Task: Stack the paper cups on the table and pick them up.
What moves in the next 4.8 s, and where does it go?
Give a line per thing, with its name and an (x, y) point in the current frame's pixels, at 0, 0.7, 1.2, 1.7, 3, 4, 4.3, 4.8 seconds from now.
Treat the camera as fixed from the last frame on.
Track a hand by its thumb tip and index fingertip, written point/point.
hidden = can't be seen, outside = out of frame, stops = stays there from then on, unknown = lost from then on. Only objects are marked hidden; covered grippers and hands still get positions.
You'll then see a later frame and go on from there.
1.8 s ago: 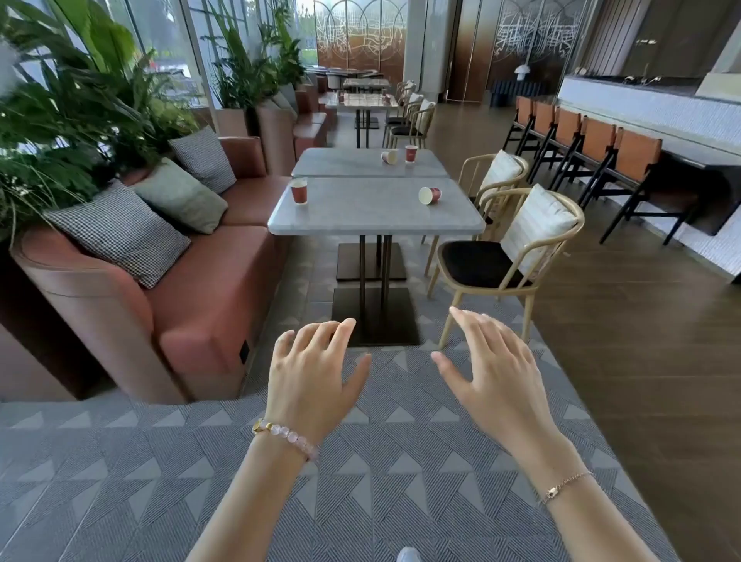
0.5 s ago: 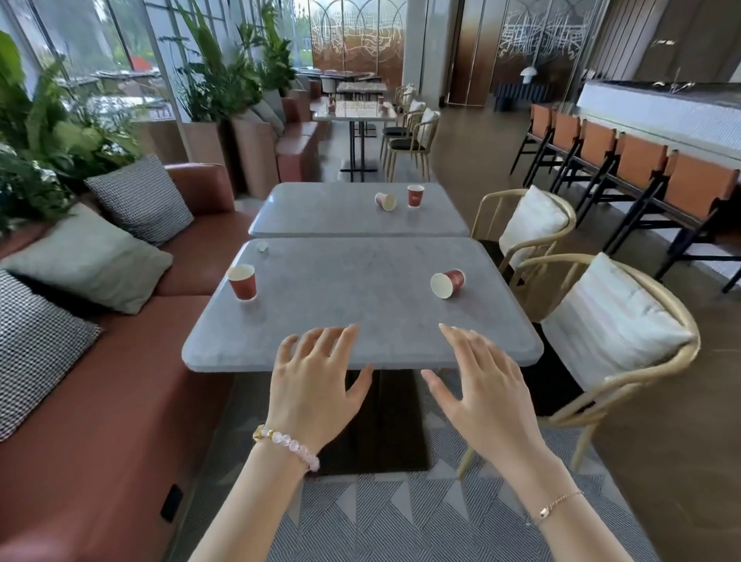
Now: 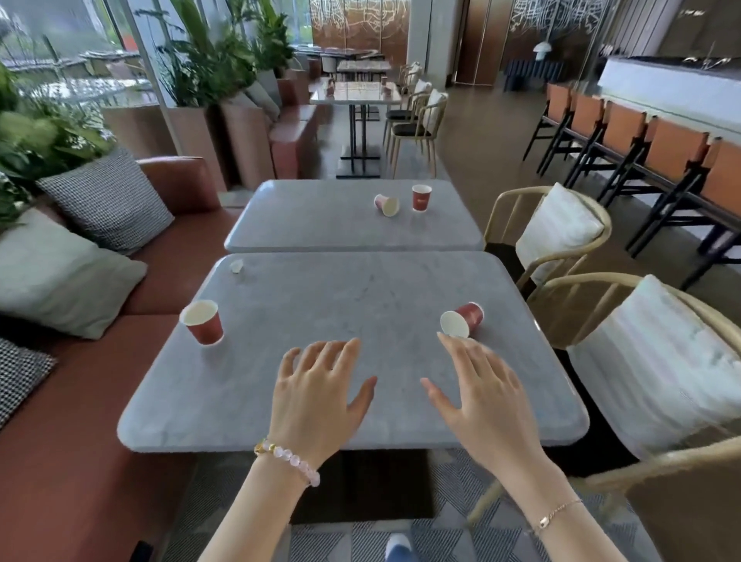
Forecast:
red paper cup: (462, 321) (462, 321) (462, 321) (462, 321) (462, 314) (443, 287) (440, 286) (430, 277)
left hand: (372, 377)/(352, 351) (397, 281)/(384, 273) (415, 286)/(405, 278) (424, 306)/(415, 301) (418, 311)/(407, 308) (395, 281)/(385, 271) (393, 282)/(381, 273) (381, 282)/(369, 271)
right hand: (425, 378)/(441, 338) (427, 282)/(436, 263) (446, 287)/(458, 273) (462, 307)/(472, 296) (466, 326)/(454, 297) (429, 306)/(446, 274) (427, 306)/(444, 273) (416, 297)/(434, 267)

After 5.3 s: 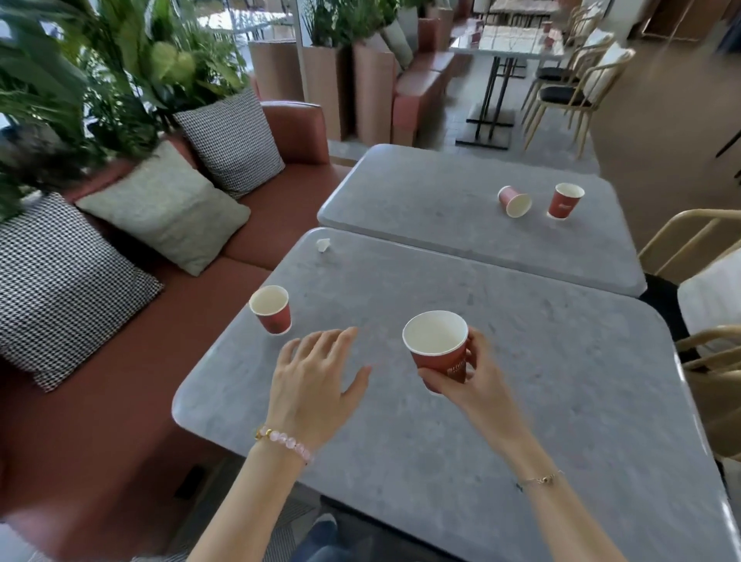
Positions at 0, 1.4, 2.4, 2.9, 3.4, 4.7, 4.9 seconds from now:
red paper cup: (439, 348) (317, 313) (342, 314) (347, 322) (368, 342) (434, 352) (452, 355)
red paper cup: (272, 309) (275, 309) (280, 276) (307, 243) (359, 284) (447, 322) (465, 324)
left hand: (367, 362)/(351, 335) (283, 331)/(256, 302) (286, 290)/(267, 262) (300, 263)/(302, 230) (356, 304)/(354, 273) (376, 311)/(373, 277) (391, 317)/(388, 281)
right hand: (418, 375)/(444, 330) (300, 329)/(326, 298) (320, 326)/(354, 300) (321, 335)/(362, 311) (341, 349)/(378, 317) (415, 354)/(449, 322) (432, 358)/(466, 325)

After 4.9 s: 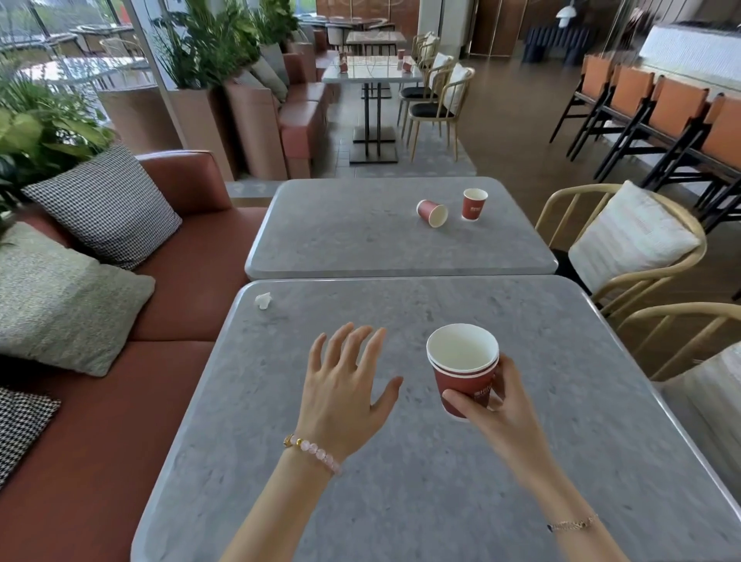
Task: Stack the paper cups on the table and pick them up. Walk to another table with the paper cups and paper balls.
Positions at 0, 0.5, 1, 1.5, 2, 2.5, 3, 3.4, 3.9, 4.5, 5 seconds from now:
red paper cup: (465, 390) (472, 380) (386, 345) (326, 321) (317, 310) (325, 314) (328, 312) (349, 331) (425, 405) (564, 507) outside
red paper cup: (463, 353) (469, 343) (385, 313) (328, 295) (321, 289) (329, 294) (332, 289) (357, 303) (441, 368) (588, 462) outside
crumpled white paper ball: (263, 300) (263, 300) (263, 300) (263, 300) (263, 300) (269, 301) (277, 294) (293, 298) (354, 339) (470, 418) (729, 558)
left hand: (397, 373)/(378, 333) (392, 365)/(373, 329) (297, 334)/(287, 314) (259, 313)/(255, 296) (264, 317)/(265, 293) (260, 308)/(269, 299) (276, 300)/(278, 289) (294, 307)/(296, 291) (355, 353)/(362, 333) (478, 437)/(481, 410) outside
right hand: (445, 399)/(469, 356) (451, 389)/(473, 346) (371, 356)/(389, 319) (311, 328)/(334, 301) (305, 317)/(325, 289) (310, 319)/(334, 295) (313, 316)/(338, 291) (332, 334)/(364, 305) (403, 403)/(449, 374) (530, 496)/(600, 464) outside

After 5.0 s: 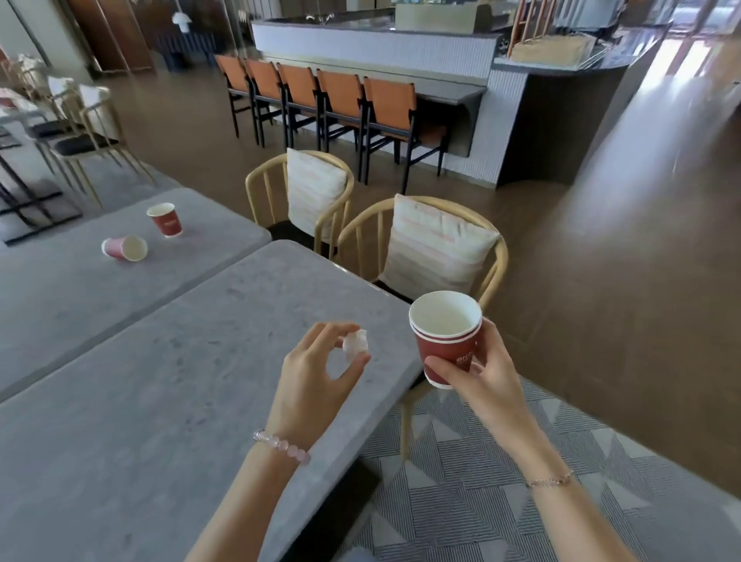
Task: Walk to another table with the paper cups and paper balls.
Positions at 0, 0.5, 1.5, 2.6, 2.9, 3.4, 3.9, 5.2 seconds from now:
red paper cup: (447, 356) (569, 283) (634, 163) (517, 91) (470, 90) (415, 75) (352, 72) (171, 91)
red paper cup: (446, 319) (576, 255) (638, 147) (514, 82) (466, 82) (409, 69) (346, 66) (160, 86)
crumpled white paper ball: (355, 344) (498, 254) (588, 147) (493, 87) (451, 86) (401, 76) (339, 68) (169, 84)
left hand: (368, 355)/(361, 332) (504, 267)/(506, 247) (591, 156)/(594, 143) (497, 90)/(495, 84) (455, 89)/(452, 82) (403, 78)/(400, 73) (342, 69)/(338, 66) (171, 83)/(164, 86)
right hand: (426, 364)/(450, 313) (551, 287)/(580, 256) (623, 166)/(638, 151) (513, 94)/(514, 83) (467, 92)/(465, 83) (414, 77)/(408, 69) (352, 74)/(346, 67) (175, 93)/(159, 86)

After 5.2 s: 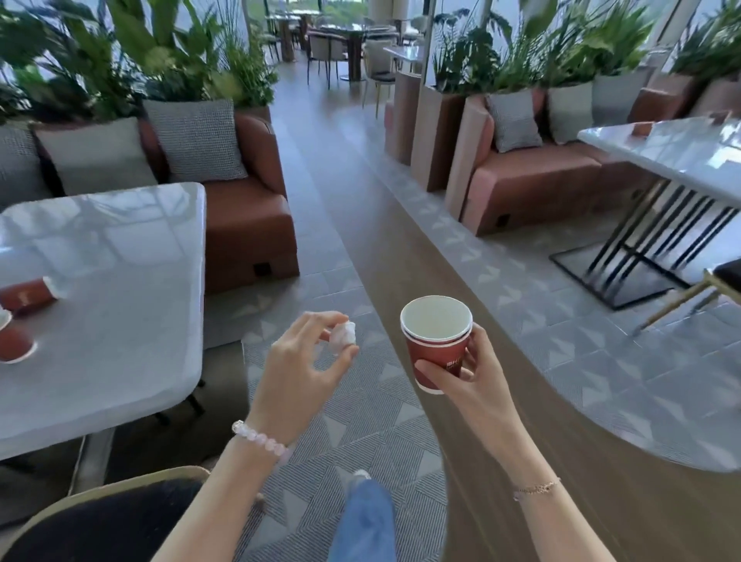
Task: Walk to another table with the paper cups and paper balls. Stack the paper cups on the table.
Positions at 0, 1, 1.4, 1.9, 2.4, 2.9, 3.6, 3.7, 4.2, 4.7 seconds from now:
red paper cup: (438, 359) (286, 156) (238, 157) (149, 176) (96, 198) (93, 208) (95, 207) (95, 208) (78, 214) (41, 224)
red paper cup: (437, 323) (275, 143) (223, 146) (130, 168) (72, 195) (67, 207) (70, 206) (69, 207) (50, 213) (11, 223)
crumpled white paper ball: (343, 336) (239, 157) (201, 159) (116, 178) (77, 201) (105, 253) (139, 280) stops
left hand: (361, 346)/(349, 324) (248, 164)/(237, 155) (210, 165)/(199, 158) (126, 180)/(116, 182) (88, 205)/(73, 201) (107, 253)/(100, 255) (154, 280)/(136, 278) (149, 274)/(126, 282) (87, 267)/(65, 272) (44, 313)/(0, 347)
right hand: (417, 370)/(441, 322) (281, 165)/(276, 143) (236, 162)/(223, 147) (152, 182)/(131, 170) (103, 204)/(74, 196) (101, 212)/(68, 208) (103, 212)/(70, 206) (102, 212)/(69, 208) (86, 219)/(49, 213) (51, 232)/(11, 220)

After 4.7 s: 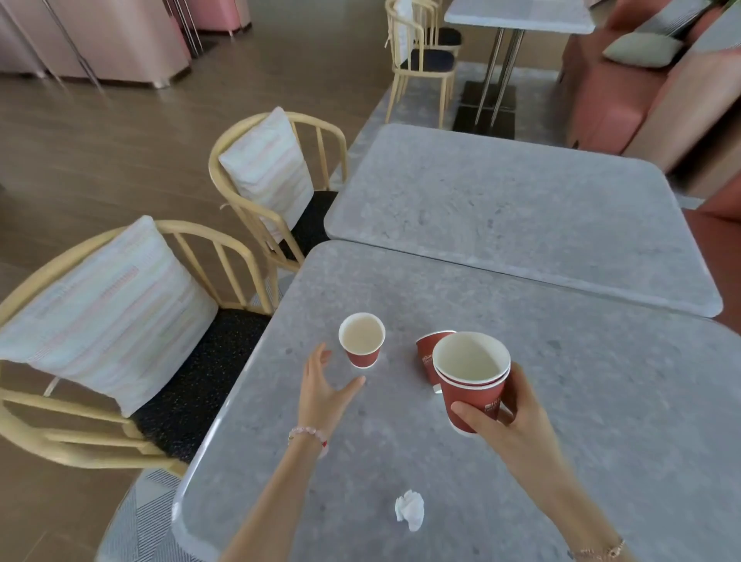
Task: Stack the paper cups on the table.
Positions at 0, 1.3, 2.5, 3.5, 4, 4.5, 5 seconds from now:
red paper cup: (471, 400) (492, 435) (513, 482) (558, 467) (621, 456) (638, 438) (592, 443)
red paper cup: (471, 362) (490, 394) (512, 458) (558, 447) (622, 438) (637, 423) (590, 426)
red paper cup: (362, 340) (399, 337) (500, 421) (552, 408) (616, 405) (629, 395) (583, 397)
red paper cup: (428, 353) (428, 353) (428, 353) (428, 353) (428, 353) (449, 347) (478, 342)
left hand: (365, 380)/(329, 344) (427, 376)/(386, 323) (525, 489)/(491, 394) (445, 420)/(427, 384) (470, 368)/(426, 340) (465, 354)/(426, 342) (494, 354)/(457, 313)
right hand: (453, 411)/(474, 362) (472, 443)/(497, 390) (480, 492)/(506, 422) (532, 477)/(564, 418) (584, 466)/(627, 410) (620, 455)/(634, 398) (567, 453)/(597, 402)

